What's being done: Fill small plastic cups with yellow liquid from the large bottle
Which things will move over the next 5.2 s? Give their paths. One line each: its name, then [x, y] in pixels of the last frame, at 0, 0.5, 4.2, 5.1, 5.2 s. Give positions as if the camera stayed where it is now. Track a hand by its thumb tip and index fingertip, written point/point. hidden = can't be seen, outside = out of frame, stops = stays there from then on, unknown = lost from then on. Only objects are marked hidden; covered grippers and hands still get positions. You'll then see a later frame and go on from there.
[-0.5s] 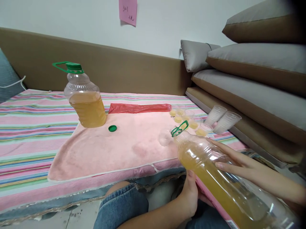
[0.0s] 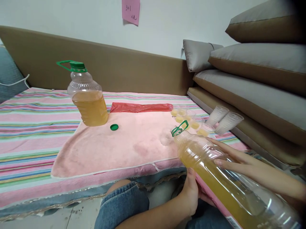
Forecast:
large open bottle of yellow liquid: [226, 179] [226, 178] [211, 169] [97, 127] [82, 125]
right hand: [214, 159]/[206, 138] [214, 158]/[207, 138] [210, 155]/[210, 127] [102, 144]/[124, 111] [88, 141]/[110, 109]

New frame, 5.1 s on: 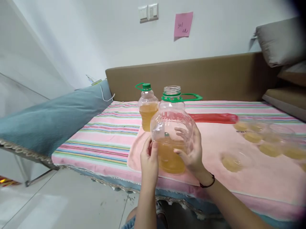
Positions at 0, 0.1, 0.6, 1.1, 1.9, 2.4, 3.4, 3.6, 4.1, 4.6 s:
large open bottle of yellow liquid: [172, 134] [158, 131] [152, 129] [156, 129] [177, 125] stops
small clear plastic cup: [235, 162] [235, 162] [235, 162] [235, 162] [241, 155] [279, 157] [294, 157] stops
left hand: [157, 139]/[158, 134] [141, 140]/[142, 135] [143, 141]/[139, 137] [174, 139]/[154, 135] [242, 155]/[228, 147] [274, 162]/[253, 150] [281, 164]/[260, 154] [279, 162]/[258, 154] [265, 159]/[247, 154] [265, 160]/[247, 155]
right hand: [175, 150]/[192, 121] [161, 144]/[176, 118] [156, 141]/[169, 118] [259, 147]/[259, 138] [246, 161]/[243, 154] [289, 160]/[288, 157] outside outside outside outside

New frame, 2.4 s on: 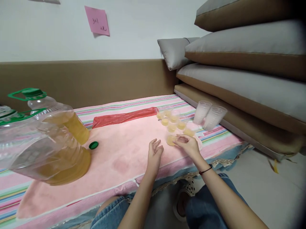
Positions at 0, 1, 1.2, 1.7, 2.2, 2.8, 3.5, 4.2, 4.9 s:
large open bottle of yellow liquid: [45, 152] [45, 152] [45, 152] [45, 152] [45, 152] [45, 152] [45, 152] [45, 152] [10, 178]
small clear plastic cup: [172, 139] [180, 135] stops
small clear plastic cup: hidden hidden hidden [216, 112] [221, 107] [159, 145] [152, 149] [149, 151] [149, 151]
left hand: [164, 146]/[158, 140] [164, 146]/[159, 142] [163, 146]/[159, 143] [157, 147]/[154, 145] [158, 147]/[155, 145] [141, 152]/[139, 149] [111, 165]/[111, 158] [29, 183]/[9, 189] [0, 200]/[9, 191]
right hand: [172, 140]/[176, 136] [182, 138]/[186, 135] [202, 131]/[203, 129] [210, 110]/[225, 100] [217, 104]/[235, 92] [155, 152]/[160, 128] [149, 156]/[154, 131] [81, 176]/[89, 148] [29, 189]/[70, 136]

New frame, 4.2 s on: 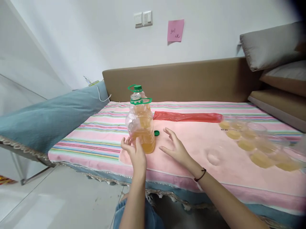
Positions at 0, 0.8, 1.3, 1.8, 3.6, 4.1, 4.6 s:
large open bottle of yellow liquid: [141, 127] [144, 131] [212, 161] outside outside outside outside
left hand: [136, 137]/[126, 136] [127, 140]/[125, 138] [183, 185]/[186, 146] outside/[281, 191] [292, 226]/outside [292, 222]/outside [289, 221]/outside
right hand: [159, 146]/[164, 129] [139, 140]/[156, 116] [224, 184]/[243, 134] outside outside outside/[303, 173] outside/[303, 175]

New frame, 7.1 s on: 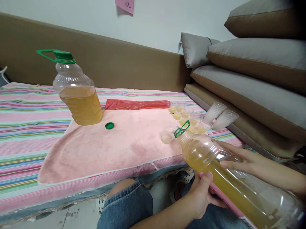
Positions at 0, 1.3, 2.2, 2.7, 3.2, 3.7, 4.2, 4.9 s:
large open bottle of yellow liquid: [230, 174] [231, 175] [230, 174] [212, 163] [129, 133] [77, 130] [74, 124] [74, 124]
left hand: [207, 173]/[216, 168] [206, 173]/[217, 168] [207, 170]/[213, 165] [209, 181]/[191, 141] [95, 151]/[91, 134] [32, 166]/[30, 155] [83, 149]/[65, 140] [170, 142]/[162, 134]
right hand: [217, 160]/[208, 141] [216, 160]/[208, 140] [217, 157]/[207, 140] [220, 172]/[224, 134] [128, 155]/[149, 117] [65, 142]/[94, 110] [149, 134]/[154, 114] [187, 128]/[176, 133]

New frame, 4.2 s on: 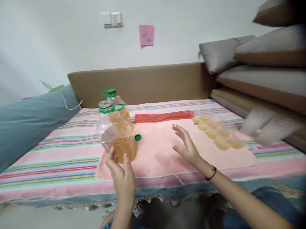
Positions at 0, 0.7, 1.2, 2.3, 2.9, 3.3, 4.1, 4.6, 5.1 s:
small clear plastic cup: [192, 149] [194, 148] [196, 130] [189, 116] [190, 113] stops
small clear plastic cup: hidden hidden hidden hidden hidden [293, 117] [286, 120] [298, 108] [251, 122]
left hand: [125, 154]/[114, 147] [196, 154]/[187, 145] [197, 130]/[191, 126] [190, 118]/[185, 116] [213, 106]/[210, 100] [293, 119]/[296, 110] [286, 123]/outside [292, 109]/outside [244, 127]/[269, 112]
right hand: [172, 145]/[176, 127] [214, 140]/[203, 144] [225, 136]/[208, 140] [217, 137]/[203, 142] [226, 133]/[214, 137] outside/[302, 131] [291, 129]/[291, 125] [287, 128]/[288, 126] [282, 130]/[285, 129]

